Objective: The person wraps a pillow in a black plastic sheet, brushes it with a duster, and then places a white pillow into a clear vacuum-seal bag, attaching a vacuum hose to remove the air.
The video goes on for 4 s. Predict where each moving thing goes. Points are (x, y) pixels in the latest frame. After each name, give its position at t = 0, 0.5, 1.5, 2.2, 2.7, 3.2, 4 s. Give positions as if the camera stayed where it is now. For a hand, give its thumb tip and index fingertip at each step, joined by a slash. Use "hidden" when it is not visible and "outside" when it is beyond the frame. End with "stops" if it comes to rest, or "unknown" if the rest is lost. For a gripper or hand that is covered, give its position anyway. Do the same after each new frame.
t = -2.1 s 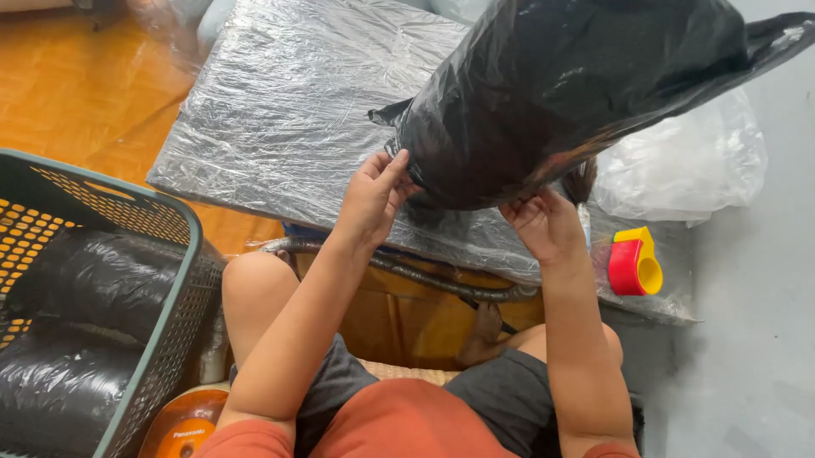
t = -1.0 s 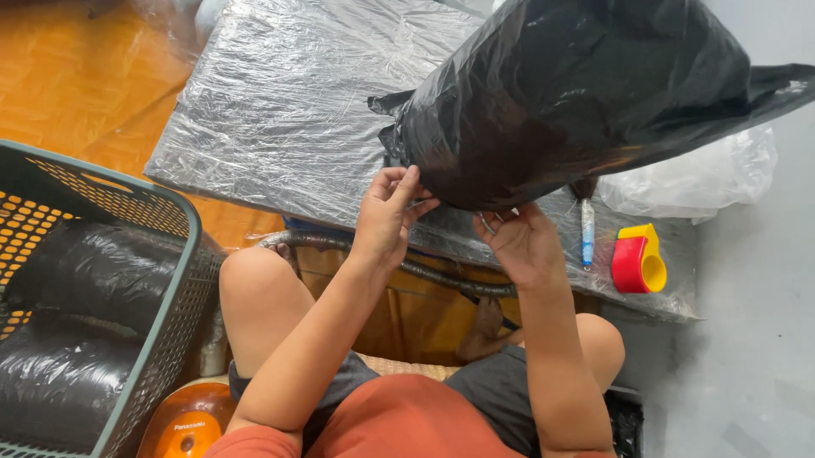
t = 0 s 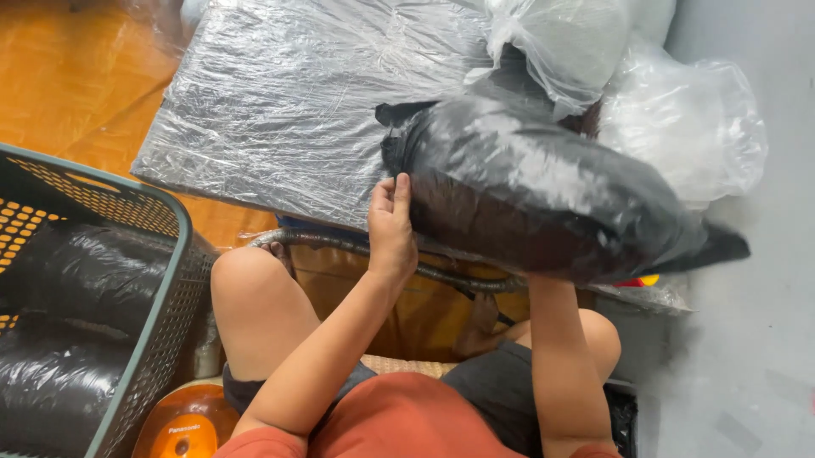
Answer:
pillow wrapped in black plastic: (535, 191) (460, 223) (463, 227) (458, 220) (447, 222) (490, 116) (482, 78)
left hand: (399, 178)/(405, 188) (394, 160)/(404, 165) (446, 186)/(443, 189) (430, 175)/(424, 179) (407, 175)/(395, 201) (377, 139)/(396, 154) (396, 161)/(397, 171)
right hand: (516, 202)/(501, 193) (504, 220)/(497, 208) (502, 165)/(507, 169) (517, 173)/(520, 173) (502, 209)/(488, 212) (513, 171)/(497, 175) (504, 152)/(504, 158)

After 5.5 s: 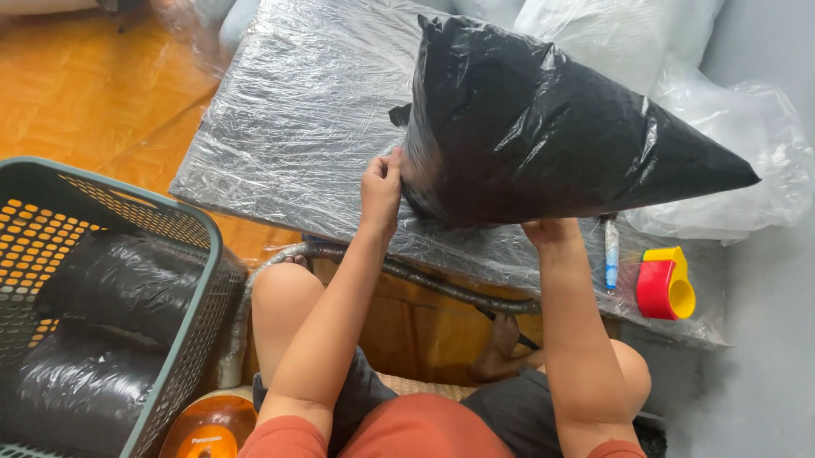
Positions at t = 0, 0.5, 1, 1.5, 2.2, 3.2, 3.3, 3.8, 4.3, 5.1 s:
pillow wrapped in black plastic: (522, 140) (506, 141) (511, 160) (491, 133) (471, 179) (477, 184) stops
left hand: (399, 150)/(406, 169) (397, 156)/(394, 171) (408, 202)/(400, 139) (414, 141)/(398, 119) (443, 196)/(437, 180) (472, 200)/(466, 200) (451, 202)/(446, 193) (460, 215)/(438, 190) (445, 218)/(449, 209) (468, 253)/(441, 214)
right hand: (530, 161)/(521, 166) (507, 153)/(495, 157) (511, 155)/(498, 158) (536, 172)/(522, 173) (509, 175)/(508, 165) (523, 203)/(521, 190) (525, 201)/(529, 174) (485, 196)/(481, 193) (504, 215)/(499, 203) (519, 224)/(535, 204)

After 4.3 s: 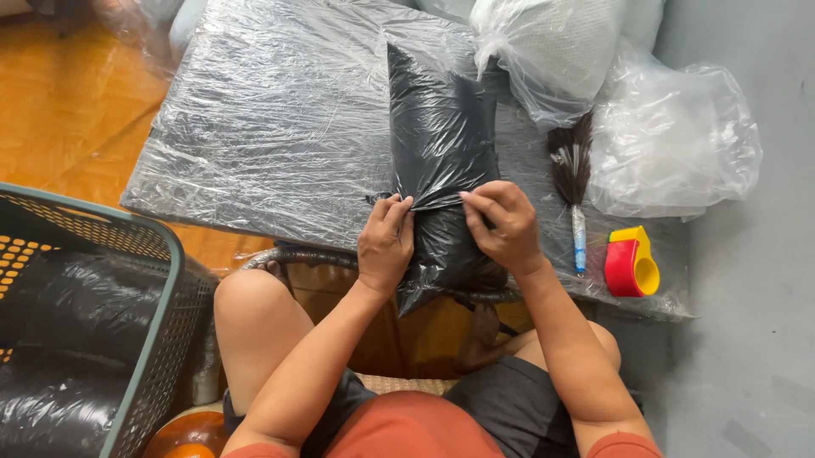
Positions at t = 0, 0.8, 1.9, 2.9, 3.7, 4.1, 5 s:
pillow wrapped in black plastic: (443, 176) (442, 177) (423, 172) (420, 170) (396, 183) (393, 182) (408, 176)
left hand: (411, 212)/(414, 203) (435, 246)/(406, 208) (392, 214)/(377, 178) (404, 248)/(414, 214) (368, 258)/(362, 211) (372, 278)/(350, 234) (368, 247)/(354, 183)
right hand: (466, 205)/(461, 193) (484, 213)/(498, 193) (480, 202)/(486, 180) (445, 256)/(444, 255) (438, 251)/(438, 247) (431, 273)/(450, 231) (410, 248)/(440, 211)

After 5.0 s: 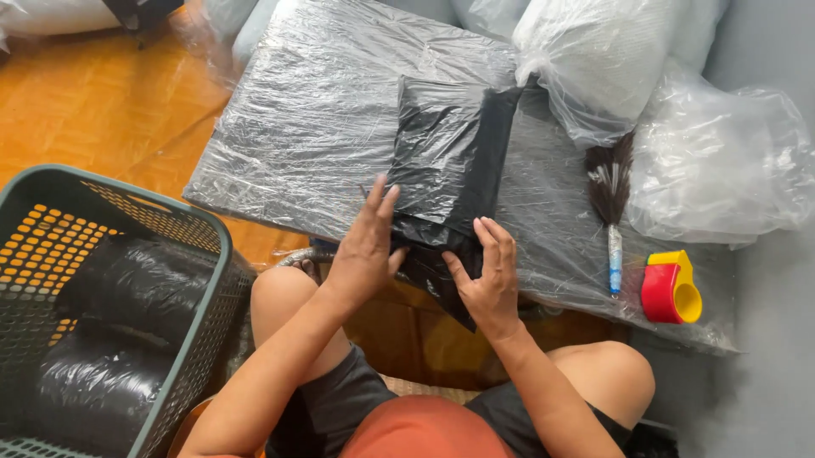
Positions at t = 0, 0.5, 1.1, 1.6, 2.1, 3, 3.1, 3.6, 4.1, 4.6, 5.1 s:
pillow wrapped in black plastic: (446, 184) (454, 186) (450, 189) (451, 192) (464, 186) (454, 183) (451, 191) (450, 190) (426, 173) (460, 195) (466, 226)
feather duster with blue handle: (611, 209) (611, 209) (611, 209) (603, 210) (451, 221) (601, 164) (491, 181) (552, 157) (542, 166) (586, 182) (558, 202)
left hand: (403, 251)/(395, 188) (387, 212)/(400, 206) (457, 253)/(426, 194) (439, 249)/(417, 193) (459, 273)/(423, 220) (451, 269)/(406, 211) (450, 270)/(405, 212) (442, 272)/(401, 203) (393, 206)/(354, 155) (432, 285)/(416, 222) (458, 317)/(446, 255)
right hand: (444, 254)/(475, 220) (418, 261)/(445, 226) (534, 237)/(536, 230) (593, 256)/(613, 254) (539, 316)/(539, 282) (613, 234)/(625, 206) (569, 261)/(568, 228) (601, 247)/(609, 218) (554, 275)/(569, 246) (641, 257)/(652, 233) (578, 313)/(597, 274)

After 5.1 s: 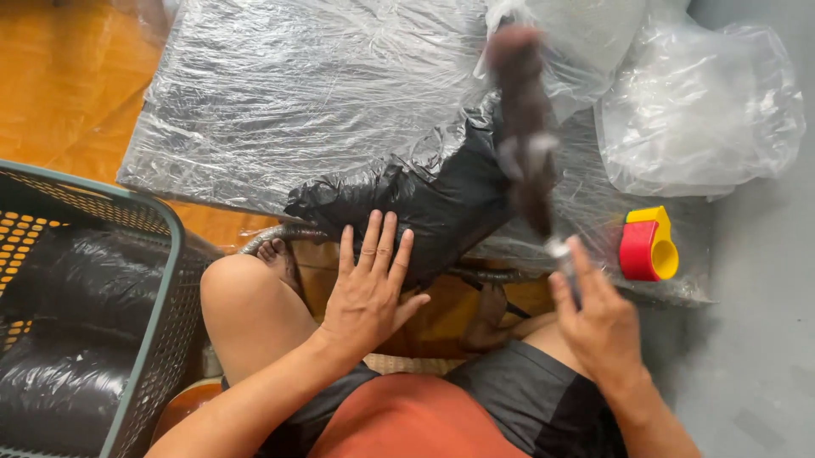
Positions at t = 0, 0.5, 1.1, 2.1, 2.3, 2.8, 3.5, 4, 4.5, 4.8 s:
pillow wrapped in black plastic: (433, 197) (429, 200) (409, 127) (430, 160) (427, 158) (423, 156) (427, 167) (431, 183) (435, 188) (430, 193)
feather duster with blue handle: (531, 165) (533, 159) (515, 105) (498, 112) (467, 90) (463, 80) (463, 77) (416, 83) (449, 79) (529, 99)
left hand: (429, 295)/(411, 231) (396, 168)/(358, 175) (382, 176)/(391, 141) (405, 129)/(400, 132) (408, 133)/(402, 134) (420, 177)/(397, 163) (400, 182)/(400, 174) (420, 191)/(405, 179) (443, 161)/(440, 165) (409, 169)/(409, 171)
right hand: (554, 282)/(572, 241) (493, 244)/(493, 241) (511, 202)/(505, 212) (449, 213)/(470, 213) (422, 188)/(453, 185) (434, 171)/(456, 165) (420, 169)/(461, 162) (443, 172)/(455, 161) (446, 171)/(467, 163) (529, 183)/(541, 164)

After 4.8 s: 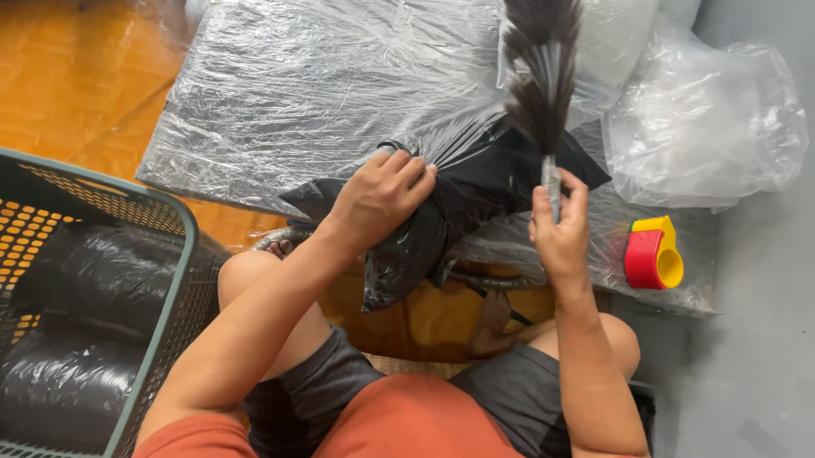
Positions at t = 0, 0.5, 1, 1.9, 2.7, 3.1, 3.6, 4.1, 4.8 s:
pillow wrapped in black plastic: (446, 197) (447, 186) (448, 198) (458, 217) (437, 142) (425, 128) (442, 132) (451, 181) (442, 221)
feather duster with blue handle: (544, 108) (580, 216) (513, 227) (594, 205) (531, 140) (553, 163) (550, 211) (439, 233) (578, 107)
left hand: (426, 173)/(426, 175) (414, 172)/(412, 179) (416, 189)/(415, 180) (427, 227)/(420, 203) (420, 197)/(413, 135) (405, 185)/(387, 119) (401, 198)/(389, 135) (423, 300)/(420, 251) (414, 257)/(366, 234)
right hand: (540, 190)/(552, 172) (551, 306)/(563, 281) (542, 335)/(547, 303) (633, 270)/(628, 254) (508, 233)/(515, 237) (517, 266)/(524, 255) (564, 250)/(551, 249) (525, 323)/(510, 299) (569, 173)/(574, 177)

